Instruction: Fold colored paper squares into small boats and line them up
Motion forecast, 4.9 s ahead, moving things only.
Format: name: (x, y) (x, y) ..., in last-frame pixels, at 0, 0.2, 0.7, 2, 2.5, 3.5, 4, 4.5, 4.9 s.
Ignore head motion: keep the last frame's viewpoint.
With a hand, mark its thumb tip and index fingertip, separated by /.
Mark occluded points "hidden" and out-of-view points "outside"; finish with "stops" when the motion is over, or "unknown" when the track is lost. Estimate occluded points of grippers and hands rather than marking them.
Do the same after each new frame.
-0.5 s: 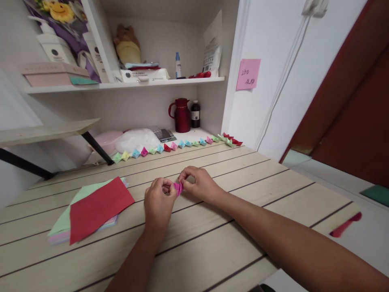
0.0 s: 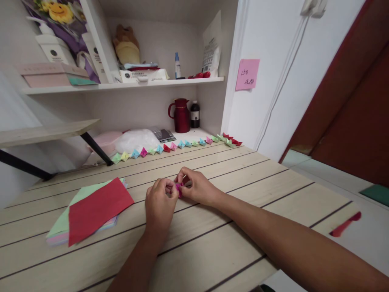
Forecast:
left hand: (172, 188)/(174, 190) (173, 189)/(174, 190) (172, 191)/(175, 191) (178, 190)/(180, 190) (177, 190)/(181, 192) (177, 193)/(183, 189) (178, 191)/(180, 188) (179, 191)/(183, 187) (181, 192)/(185, 188)

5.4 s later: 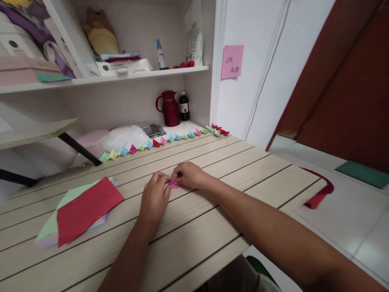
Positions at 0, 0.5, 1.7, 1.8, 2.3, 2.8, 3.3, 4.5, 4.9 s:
magenta folded paper boat: (174, 184) (174, 185) (173, 185) (174, 185) (174, 185) (171, 186) (167, 180) (167, 180) (165, 177)
left hand: (169, 185)/(173, 183) (169, 185)/(172, 184) (168, 185)/(167, 188) (168, 186)/(169, 186) (168, 185)/(170, 185) (166, 186)/(168, 186) (162, 182)/(163, 183) (162, 180)/(165, 180) (159, 179)/(161, 181)
right hand: (176, 184)/(174, 182) (175, 185)/(173, 181) (176, 184)/(175, 183) (176, 185)/(175, 183) (175, 185)/(174, 184) (173, 185)/(172, 183) (170, 180)/(170, 181) (168, 172)/(170, 179) (165, 185)/(165, 176)

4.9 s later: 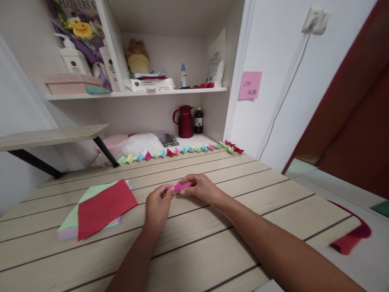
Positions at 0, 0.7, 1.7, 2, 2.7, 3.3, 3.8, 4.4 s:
magenta folded paper boat: (181, 187) (179, 186) (175, 184) (166, 179) (174, 180) (175, 184) (175, 189) (178, 198)
left hand: (175, 188)/(176, 190) (175, 187)/(175, 191) (177, 187)/(173, 187) (169, 184)/(166, 185) (176, 186)/(174, 186) (176, 186)/(174, 191) (172, 184)/(173, 194) (182, 194)/(181, 196)
right hand: (180, 194)/(180, 185) (180, 189)/(183, 187) (182, 186)/(180, 174) (175, 192)/(176, 180) (176, 185)/(179, 187) (179, 178)/(177, 186) (179, 180)/(184, 190) (180, 187)/(184, 192)

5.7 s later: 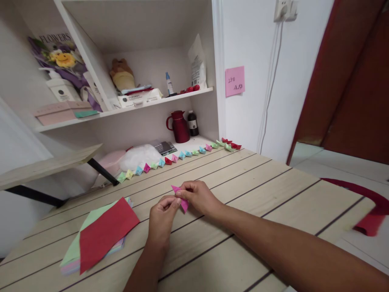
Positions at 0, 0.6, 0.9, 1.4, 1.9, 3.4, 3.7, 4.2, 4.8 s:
magenta folded paper boat: (181, 199) (174, 196) (181, 187) (183, 198) (175, 193) (176, 195) (178, 197) (181, 203) (186, 204)
left hand: (182, 200)/(182, 201) (176, 198)/(176, 199) (166, 192)/(172, 190) (182, 201)/(180, 197) (174, 196)/(174, 201) (174, 198)/(177, 197) (176, 199)/(179, 198) (180, 206)/(184, 205) (181, 206)/(184, 203)
right hand: (177, 194)/(182, 200) (174, 195)/(185, 203) (181, 186)/(184, 195) (184, 199)/(193, 203) (177, 196)/(180, 188) (182, 193)/(180, 191) (183, 193)/(181, 194) (186, 205)/(183, 200) (189, 204)/(189, 200)

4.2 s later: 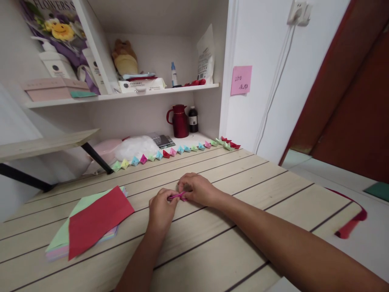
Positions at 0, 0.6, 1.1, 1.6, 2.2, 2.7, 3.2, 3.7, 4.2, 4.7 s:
magenta folded paper boat: (178, 195) (183, 197) (184, 195) (184, 195) (184, 196) (187, 195) (181, 195) (182, 197) (180, 197) (179, 195)
right hand: (183, 197)/(180, 193) (186, 197)/(186, 193) (188, 195)/(188, 193) (189, 194)/(188, 193) (188, 196)/(186, 194) (190, 196)/(188, 193) (194, 194)/(189, 184) (188, 195)/(188, 193) (190, 201)/(186, 199) (191, 202)/(183, 198)

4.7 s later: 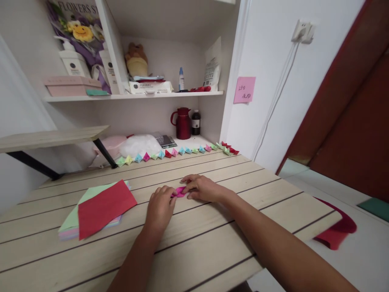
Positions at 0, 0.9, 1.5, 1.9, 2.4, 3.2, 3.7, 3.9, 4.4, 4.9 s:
magenta folded paper boat: (179, 192) (183, 195) (184, 196) (183, 196) (186, 195) (185, 193) (186, 195) (187, 197) stops
left hand: (174, 198)/(178, 197) (176, 198)/(179, 199) (178, 197)/(180, 200) (177, 199)/(178, 201) (177, 199)/(178, 201) (181, 200)/(181, 203) (176, 202)/(178, 186) (177, 203)/(181, 192) (179, 205)/(185, 199) (184, 205)/(189, 203)
right hand: (189, 199)/(182, 195) (184, 193)/(182, 194) (185, 193)/(185, 196) (187, 193)/(186, 196) (197, 194)/(196, 187) (188, 187)/(187, 188) (190, 190)/(191, 191) stops

